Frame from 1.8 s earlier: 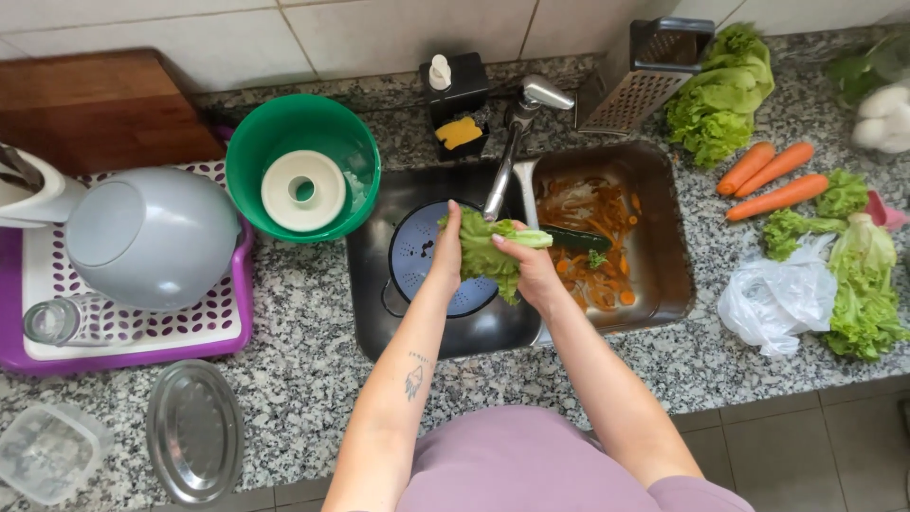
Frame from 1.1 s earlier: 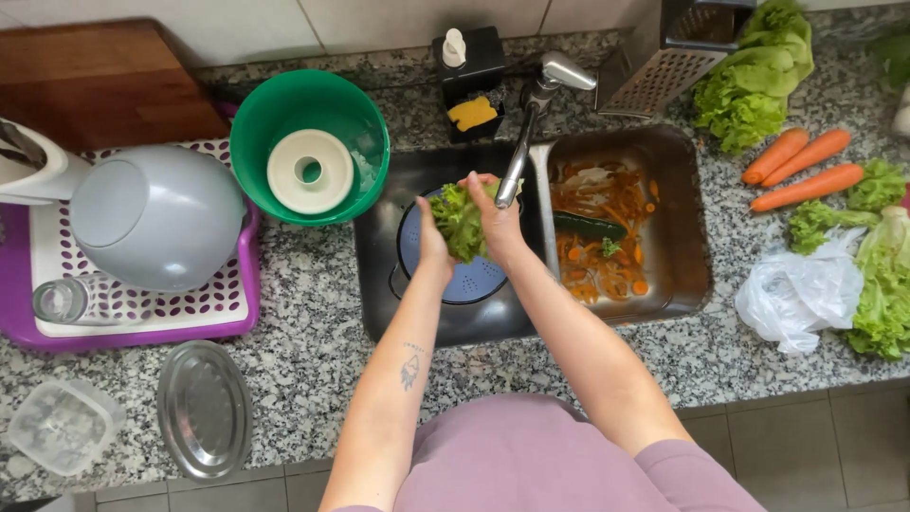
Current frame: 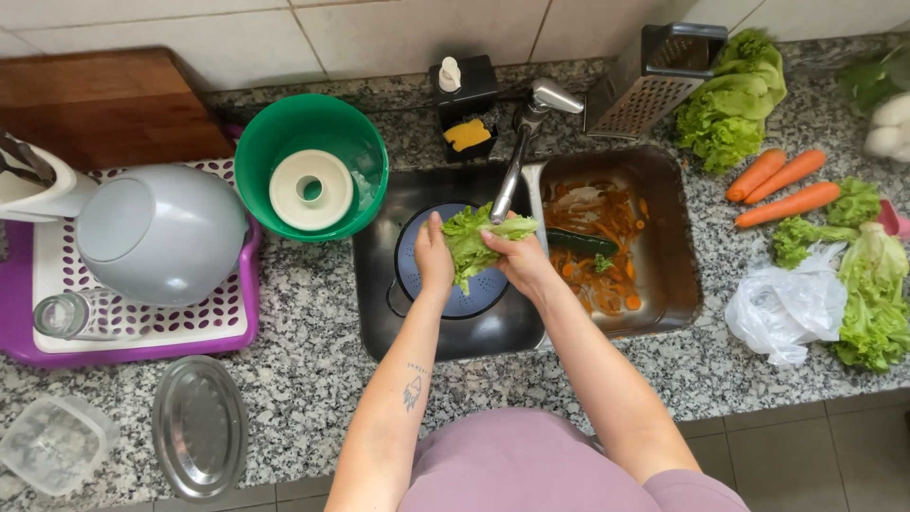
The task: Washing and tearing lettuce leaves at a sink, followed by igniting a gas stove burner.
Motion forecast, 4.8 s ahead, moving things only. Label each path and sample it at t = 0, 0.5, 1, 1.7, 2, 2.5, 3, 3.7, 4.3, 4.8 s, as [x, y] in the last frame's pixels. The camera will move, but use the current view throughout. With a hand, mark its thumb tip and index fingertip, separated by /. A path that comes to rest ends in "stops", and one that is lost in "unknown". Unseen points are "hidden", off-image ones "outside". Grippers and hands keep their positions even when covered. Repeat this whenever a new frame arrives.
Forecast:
bunch of green lettuce leaves: [476, 239] [479, 249] [468, 243] [484, 239] [474, 236] [494, 229] [511, 230] [488, 258] [492, 265] [479, 255]
left hand: [435, 212]/[431, 214] [471, 244]/[468, 235] [456, 219]/[456, 210] [481, 226]/[472, 213] [468, 219]/[462, 208] [473, 252]/[474, 243] [483, 235]/[474, 217] [489, 227]/[483, 217] [480, 226]/[483, 221] [474, 217]/[473, 213]
right hand: [482, 236]/[496, 211] [468, 258]/[472, 214] [467, 248]/[476, 235] [510, 220]/[507, 223] [486, 237]/[505, 225] [509, 218]/[508, 223] [533, 207]/[530, 209] [480, 255]/[478, 259] [481, 242]/[481, 234] [473, 232]/[477, 221]

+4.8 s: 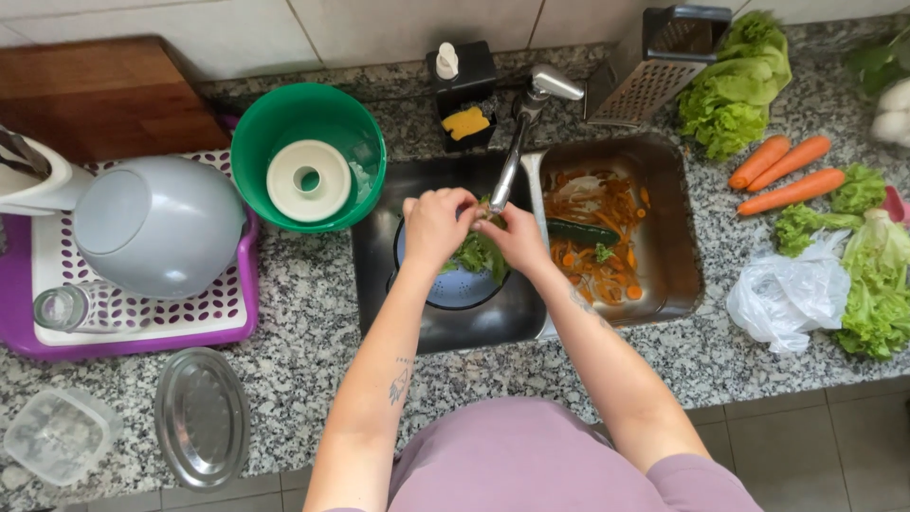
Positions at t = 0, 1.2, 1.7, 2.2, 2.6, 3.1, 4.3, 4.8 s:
bunch of green lettuce leaves: [479, 247] [521, 238] [477, 237] [497, 242] [478, 233] [468, 220] [483, 231] [483, 237]
left hand: [474, 209]/[474, 205] [492, 239]/[484, 232] [467, 242]/[453, 231] [482, 249]/[468, 244] [458, 242]/[449, 238] [483, 276]/[490, 267] [485, 220]/[469, 209] [465, 214]/[458, 208]
right hand: [473, 224]/[477, 213] [550, 232]/[571, 217] [470, 224]/[477, 217] [503, 215]/[507, 208] [496, 225]/[494, 225] [487, 223]/[485, 216] [490, 211]/[489, 205] [504, 220]/[504, 216]

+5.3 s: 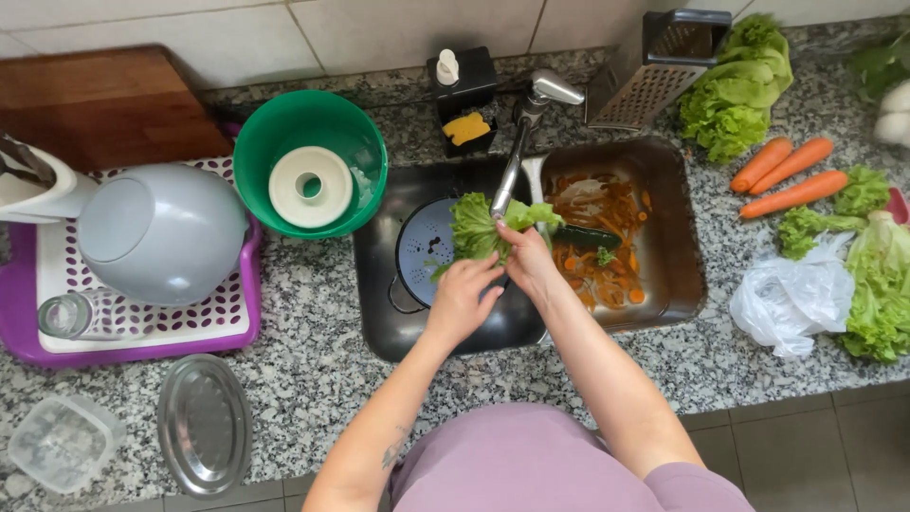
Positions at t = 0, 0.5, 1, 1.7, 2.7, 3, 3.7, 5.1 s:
bunch of green lettuce leaves: [492, 226] [580, 209] [501, 237] [493, 236] [495, 245] [493, 244] [490, 237] [486, 245]
left hand: [500, 288]/[502, 269] [490, 249]/[482, 236] [448, 228]/[444, 217] [470, 226]/[462, 212] [478, 237]/[476, 226] [466, 230]/[469, 224] [464, 239]/[454, 231] [449, 221]/[447, 221]
right hand: [498, 224]/[504, 213] [578, 201]/[599, 186] [510, 230]/[527, 209] [489, 229]/[505, 211] [486, 244]/[484, 229] [485, 244]/[485, 230] [475, 238]/[482, 218] [483, 252]/[485, 229]

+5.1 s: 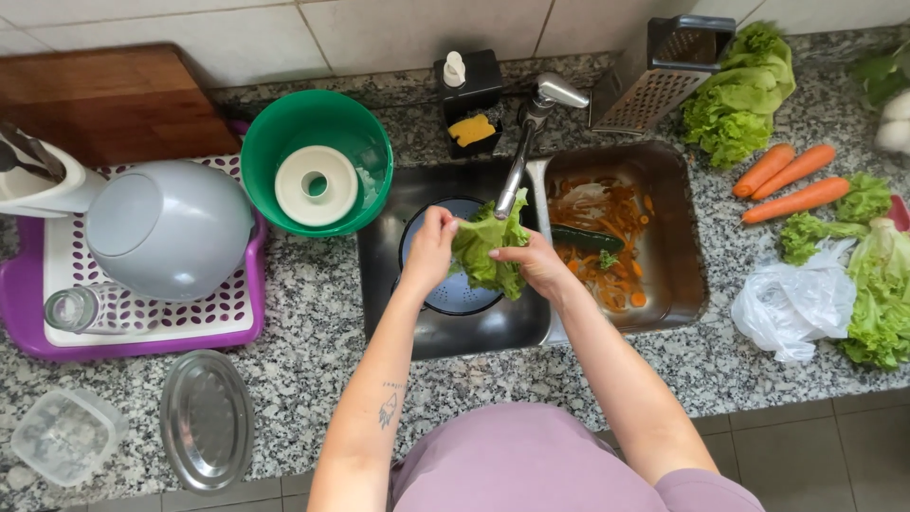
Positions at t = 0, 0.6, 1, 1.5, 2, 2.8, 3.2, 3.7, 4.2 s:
bunch of green lettuce leaves: [491, 247] [491, 238] [488, 225] [569, 210] [562, 217] [485, 239] [490, 244] [483, 225] [566, 203]
left hand: [454, 223]/[452, 223] [449, 211]/[443, 208] [474, 253]/[472, 257] [501, 257]/[489, 243] [480, 244]/[484, 234] [465, 232]/[462, 219] [473, 229]/[470, 226] [489, 246]/[492, 228] [480, 255]/[479, 246]
right hand: [487, 254]/[490, 232] [507, 215]/[513, 220] [489, 218]/[496, 205] [561, 206]/[579, 189] [556, 214]/[574, 198] [477, 237]/[493, 214] [478, 231]/[490, 222] [486, 227]/[491, 218] [555, 181]/[599, 190]

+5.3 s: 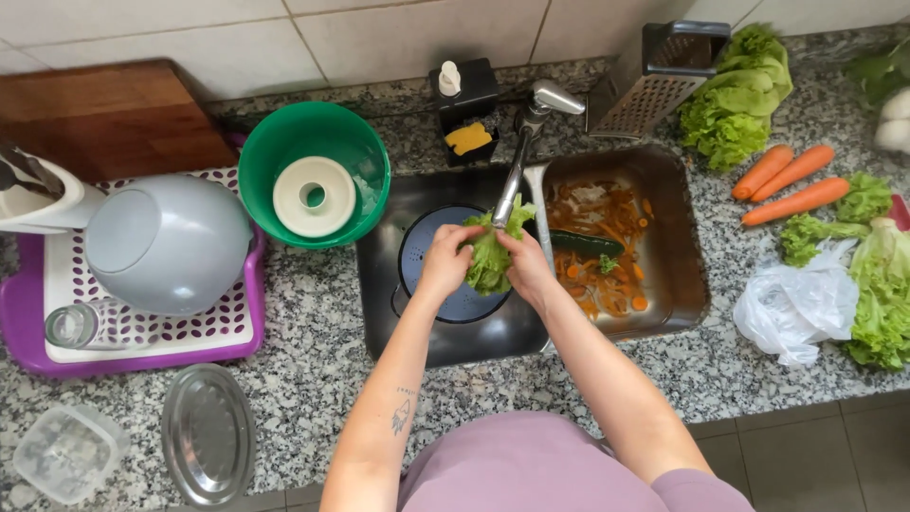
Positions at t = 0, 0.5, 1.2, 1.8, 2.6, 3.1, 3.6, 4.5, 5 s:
bunch of green lettuce leaves: [493, 250] [481, 277] [513, 232] [474, 244] [469, 197] [490, 207] [475, 211] [495, 239] [481, 269]
left hand: [466, 246]/[477, 229] [486, 229]/[476, 232] [446, 219]/[465, 219] [454, 215]/[479, 217] [464, 215]/[478, 205] [448, 227]/[470, 213] [459, 222]/[481, 216] unknown
right hand: [495, 229]/[495, 224] [491, 230]/[474, 244] [540, 206]/[529, 202] [475, 213]/[475, 215] [465, 206]/[483, 223] [479, 189]/[485, 198] [458, 225]/[470, 240] [484, 258]/[475, 263] [471, 281]/[470, 282]

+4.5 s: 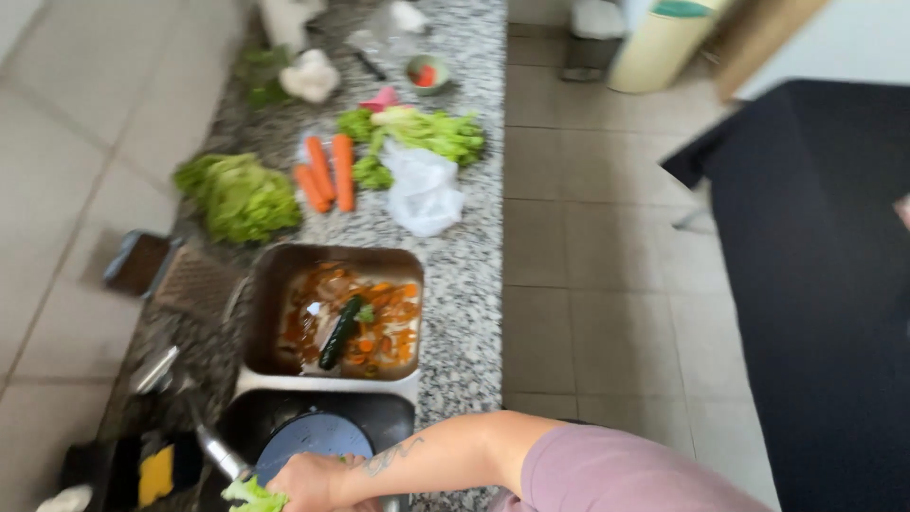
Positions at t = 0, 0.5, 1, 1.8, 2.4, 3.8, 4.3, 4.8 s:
bunch of green lettuce leaves: [256, 496] [291, 509] outside outside outside outside [288, 475] [274, 487]
right hand: outside outside outside outside [263, 489]/[259, 484] [334, 501]/[326, 499] [282, 451]/[274, 452] [207, 379]/[138, 383]

